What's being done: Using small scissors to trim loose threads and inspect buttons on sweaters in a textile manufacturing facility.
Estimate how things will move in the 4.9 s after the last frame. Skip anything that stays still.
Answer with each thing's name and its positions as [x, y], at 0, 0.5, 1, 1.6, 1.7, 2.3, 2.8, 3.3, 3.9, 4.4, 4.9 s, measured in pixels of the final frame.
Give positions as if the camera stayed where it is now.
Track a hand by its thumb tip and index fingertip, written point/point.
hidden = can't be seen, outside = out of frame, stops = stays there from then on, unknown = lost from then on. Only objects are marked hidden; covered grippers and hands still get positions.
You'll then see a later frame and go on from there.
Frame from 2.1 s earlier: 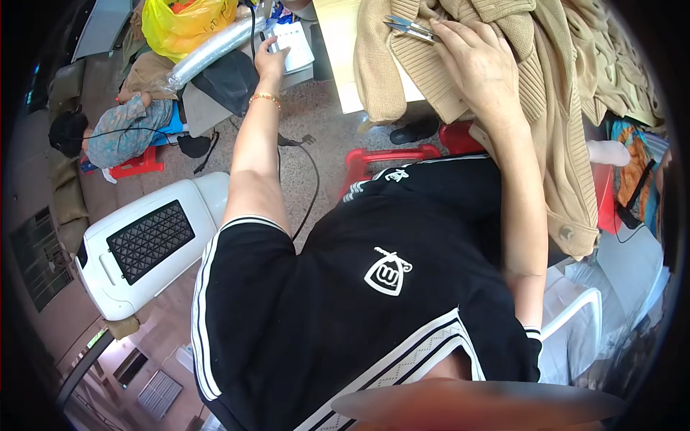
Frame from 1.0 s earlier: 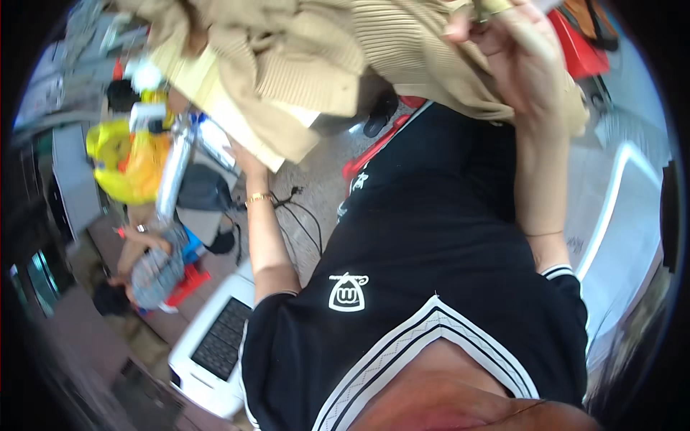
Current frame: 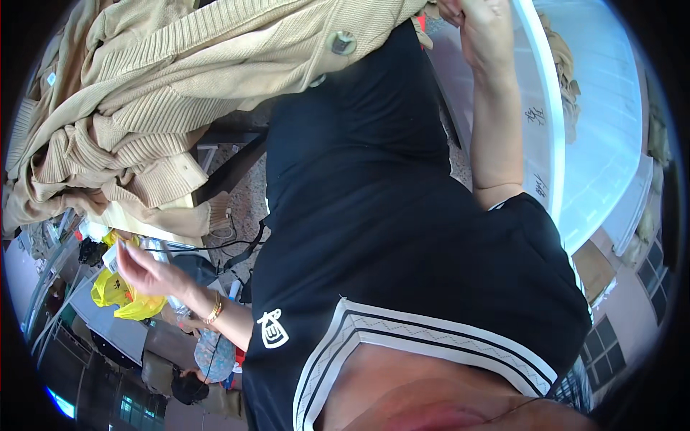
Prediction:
small metal thread snips: [348, 13] [426, 17] [405, 16] [377, 15] [379, 13] [386, 10] [391, 9] outside outside outside outside
tan knit buttoned cardigan: [237, 59] [243, 42] [193, 49] [198, 42] [198, 41] [198, 53] [203, 55] [199, 54] [196, 56] [198, 61] [195, 62]
left hand: [135, 242]/[124, 239] [320, 73]/[308, 40] [304, 10]/outside [324, 21]/[318, 11] [323, 19]/[315, 11] [323, 17]/[313, 8] [328, 15]/[318, 2] outside outside outside outside
right hand: outside [396, 12]/outside outside [381, 30]/outside [381, 27]/outside [389, 30]/outside [392, 29]/outside [383, 13]/outside outside outside outside

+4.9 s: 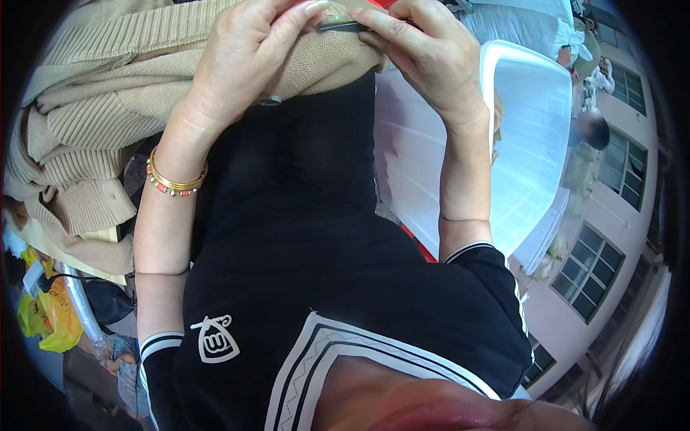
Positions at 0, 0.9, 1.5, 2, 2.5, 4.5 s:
small metal thread snips: [356, 27] [440, 38] [364, 64] [386, 38] [388, 31] [385, 55]
tan knit buttoned cardigan: [162, 59] [144, 58] [159, 43] [163, 50] [174, 40] [142, 78]
left hand: [319, 7]/[318, 9] [292, 52]/[307, 31] [305, 42]/[323, 17] [307, 30]/[310, 20] [315, 32]/[319, 26] [243, 85]/[256, 59]
right hand: [378, 36]/[365, 6] [441, 47]/[437, 40] [349, 61]/[352, 24] [351, 37]/[344, 17] [362, 35]/[358, 8] [374, 82]/[380, 43]

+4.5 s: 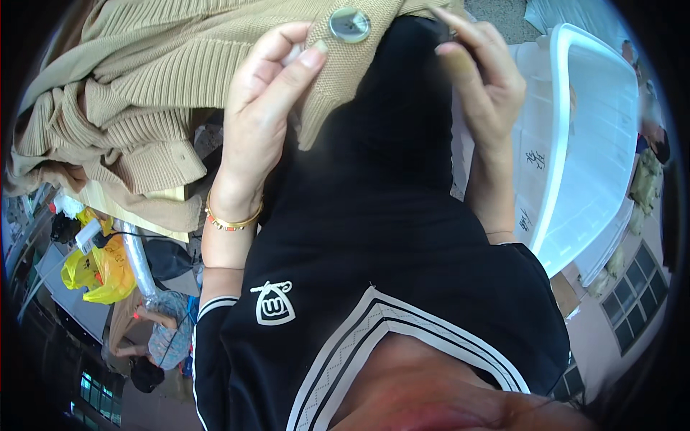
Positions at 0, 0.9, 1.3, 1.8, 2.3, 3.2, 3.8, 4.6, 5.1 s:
small metal thread snips: [448, 26] [411, 24] [435, 23] [413, 29] [411, 26] [375, 34] [436, 40] [408, 41] [419, 46]
tan knit buttoned cardigan: [205, 54] [209, 33] [206, 35] [211, 36] [207, 43] [140, 114] [168, 57] [197, 50] [196, 49]
left hand: [311, 56]/[321, 32] [338, 41]/outside [332, 24]/outside [349, 38]/outside [341, 32]/outside [277, 64]/outside [335, 48]/outside [360, 51]/[349, 34] [311, 27]/[323, 15]
right hand: [442, 52]/[443, 14] [385, 15]/[379, 1] [406, 37]/outside [406, 44]/[412, 3] [404, 40]/[406, 10] [324, 58]/[326, 41] [385, 39]/[374, 11] [379, 38]/[372, 24] [395, 67]/[401, 26]

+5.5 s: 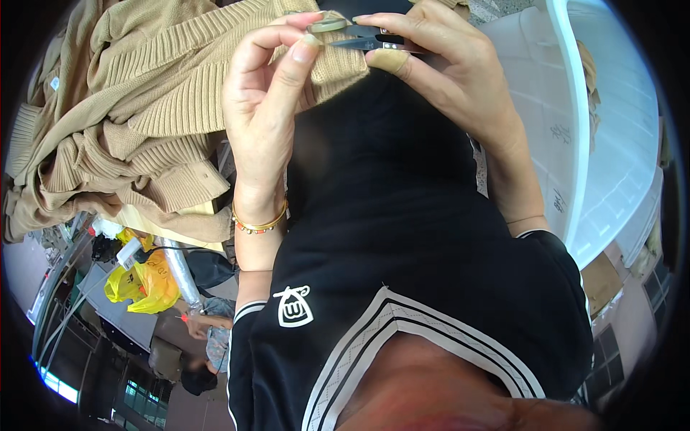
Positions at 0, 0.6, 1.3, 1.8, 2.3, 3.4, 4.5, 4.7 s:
small metal thread snips: [377, 39] [383, 48] [364, 33] hidden [622, 115] [577, 60] [506, 53] [442, 75]
tan knit buttoned cardigan: [189, 75] [193, 82] [290, 58] [487, 72] [452, 42] [343, 19] [319, 61] [312, 65]
left hand: [302, 47]/[306, 34] [335, 68]/[338, 57] [282, 35]/outside [371, 3]/outside outside outside [225, 36]/[216, 56] [231, 32]/[221, 51]
right hand: [378, 55]/[368, 14] [385, 61]/[376, 31] [350, 45]/[346, 25] unknown

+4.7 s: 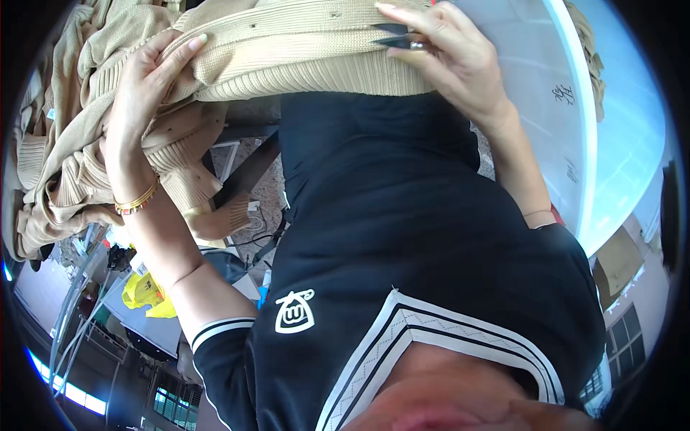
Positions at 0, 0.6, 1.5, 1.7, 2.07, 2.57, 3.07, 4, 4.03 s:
small metal thread snips: [410, 38] [377, 25] [369, 24] [366, 25] [450, 6] [446, 23] [439, 13] hidden hidden
tan knit buttoned cardigan: [286, 54] [283, 52] [283, 57] [285, 57] [308, 46] [309, 39] [305, 40] outside hidden
left hand: [200, 38]/[196, 57] [199, 48]/[203, 53] [202, 51]/[206, 55] [202, 51]/[206, 55] [190, 47]/[203, 41] [181, 54]/[189, 51] [193, 43]/[200, 44] [150, 49]/[124, 10] [143, 47]/[123, 14]
right hand: [400, 51]/[385, 2] [376, 41]/outside [370, 39]/[364, 0] [368, 39]/[358, 6] [447, 9]/outside [435, 30]/[429, 6] [436, 24]/outside unknown

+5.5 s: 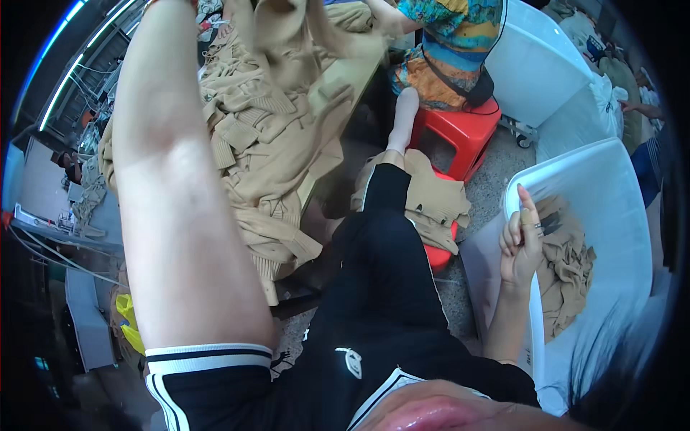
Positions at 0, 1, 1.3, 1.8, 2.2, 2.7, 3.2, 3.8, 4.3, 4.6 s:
small metal thread snips: [542, 226] hidden hidden hidden [433, 283] [441, 263] [450, 238] [474, 230] [501, 255] [493, 265]
tan knit buttoned cardigan: [243, 140] [243, 140] [243, 140] [243, 140] [210, 202] [233, 147] [225, 178] [345, 228] [338, 247] [355, 240]
left hand: outside [288, 107]/[288, 94] [411, 34]/[415, 27] [210, 66]/[216, 59] [234, 170]/[237, 160] [250, 110]/[244, 96] [198, 62]/[195, 38] [335, 247]/[345, 230] [243, 189]/[238, 178] [335, 200]/[328, 193]
right hand: [526, 209]/[517, 187] [395, 260]/[385, 254] [395, 263]/[391, 256] [404, 263]/[397, 257] [410, 269]/[404, 265] [393, 267]/[387, 261] [420, 220]/[415, 194] [456, 221]/[437, 222] [487, 241]/[472, 257] [464, 260]/[457, 277]

